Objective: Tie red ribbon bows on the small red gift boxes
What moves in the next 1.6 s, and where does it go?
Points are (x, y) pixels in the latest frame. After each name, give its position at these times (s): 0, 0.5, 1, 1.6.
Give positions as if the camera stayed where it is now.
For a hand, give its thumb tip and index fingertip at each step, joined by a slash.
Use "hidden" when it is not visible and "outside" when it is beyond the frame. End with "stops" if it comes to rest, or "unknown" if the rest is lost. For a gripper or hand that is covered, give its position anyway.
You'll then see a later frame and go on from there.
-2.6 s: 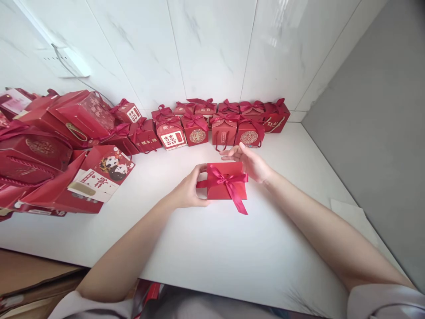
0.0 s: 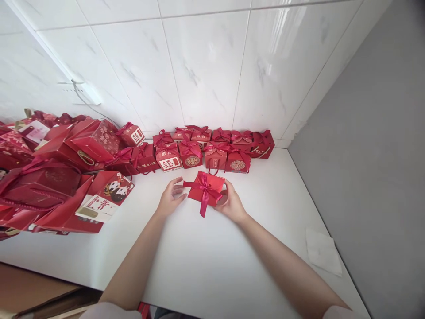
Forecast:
small red gift box with ribbon bow and gold emblem: (207, 189) (197, 196) (201, 179) (196, 178)
left hand: (187, 194)/(182, 179) (183, 199)/(193, 189) (190, 176)/(199, 173) (181, 178)/(189, 171)
right hand: (210, 205)/(219, 178) (208, 208)/(209, 184) unknown

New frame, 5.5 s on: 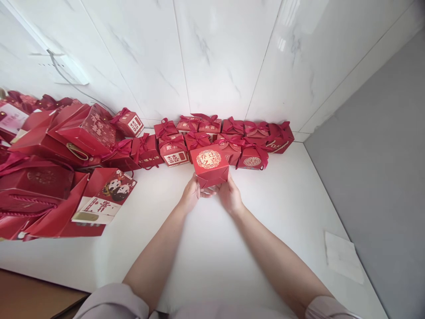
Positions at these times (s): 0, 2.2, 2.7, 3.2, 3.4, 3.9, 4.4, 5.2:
small red gift box with ribbon bow and gold emblem: (211, 167) (210, 176) (205, 188) stops
left hand: (199, 174)/(208, 175) (191, 172)/(198, 167) (182, 173)/(187, 168) (181, 178)/(186, 182) (194, 192)/(189, 196) (190, 190)/(191, 184) (178, 201)/(184, 207) (192, 186)/(191, 194)
right hand: (228, 172)/(220, 164) (226, 175)/(224, 164) (238, 174)/(234, 170) (225, 177)/(219, 167) (224, 182)/(219, 167) (217, 186)/(218, 167) stops

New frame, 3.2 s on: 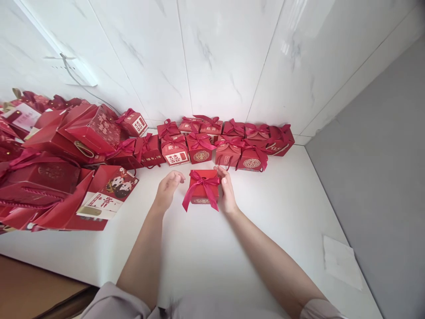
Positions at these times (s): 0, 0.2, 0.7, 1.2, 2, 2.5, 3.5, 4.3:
small red gift box with ribbon bow and gold emblem: (204, 187) (204, 187) (205, 188) (205, 188) (205, 189) (204, 192) (206, 208) (205, 212)
left hand: (180, 177)/(185, 181) (193, 191)/(188, 194) (189, 189)/(190, 183) (178, 199)/(183, 205) (191, 185)/(190, 193) (185, 212)/(189, 211) (195, 206)/(191, 202) (195, 206)/(186, 211)
right hand: (224, 178)/(218, 167) (222, 182)/(218, 167) (215, 186)/(218, 168) (216, 184)/(217, 168) (216, 185)/(217, 168) (219, 181)/(210, 173) (217, 191)/(215, 194) (216, 207)/(218, 214)

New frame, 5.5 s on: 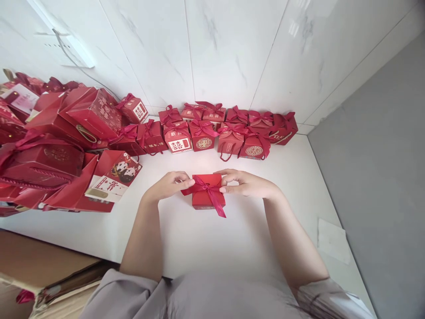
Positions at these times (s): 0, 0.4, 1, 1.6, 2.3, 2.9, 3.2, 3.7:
small red gift box with ribbon bow and gold emblem: (208, 191) (209, 191) (208, 194) (212, 195) (212, 194) (211, 196) (213, 202) (222, 218)
left hand: (195, 181)/(186, 190) (196, 189)/(183, 193) (192, 193)/(181, 197) (201, 179)/(202, 174) (211, 191)/(211, 192) (210, 193)/(211, 191) (183, 166)/(181, 159) (229, 254)/(240, 198)
right hand: (220, 190)/(222, 195) (221, 189)/(223, 195) (221, 190)/(220, 195) (221, 180)/(213, 183) (223, 188)/(224, 193) (225, 189)/(224, 193) (230, 177)/(225, 176) (229, 173)/(229, 175)

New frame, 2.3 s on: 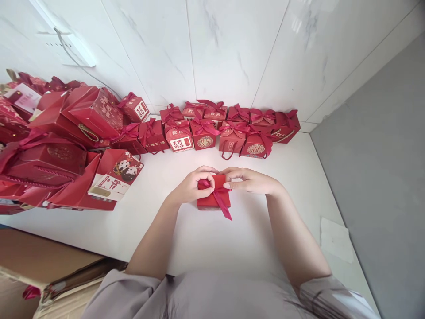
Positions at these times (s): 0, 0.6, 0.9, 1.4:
small red gift box with ribbon bow and gold emblem: (214, 192) (212, 194) (214, 200) (224, 216)
left hand: (212, 189)/(213, 190) (211, 191)/(212, 190) (184, 165)/(183, 157) (230, 251)/(241, 196)
right hand: (225, 186)/(226, 191) (226, 187)/(226, 191) (231, 175)/(227, 174) (230, 171)/(231, 173)

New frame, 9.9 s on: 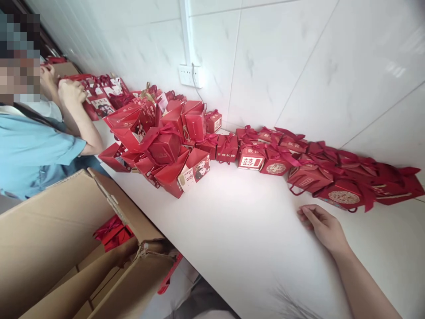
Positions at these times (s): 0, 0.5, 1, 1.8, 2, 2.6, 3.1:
small red gift box with ribbon bow and gold emblem: (345, 192) (345, 192) (345, 192) (351, 205) (330, 224) (306, 236) (295, 227)
right hand: (303, 208)/(301, 210) (304, 206)/(300, 210) (316, 196)/(308, 194) (348, 192)/(346, 184) (353, 210)/(337, 194) (346, 235)/(329, 221) (336, 243)/(336, 236)

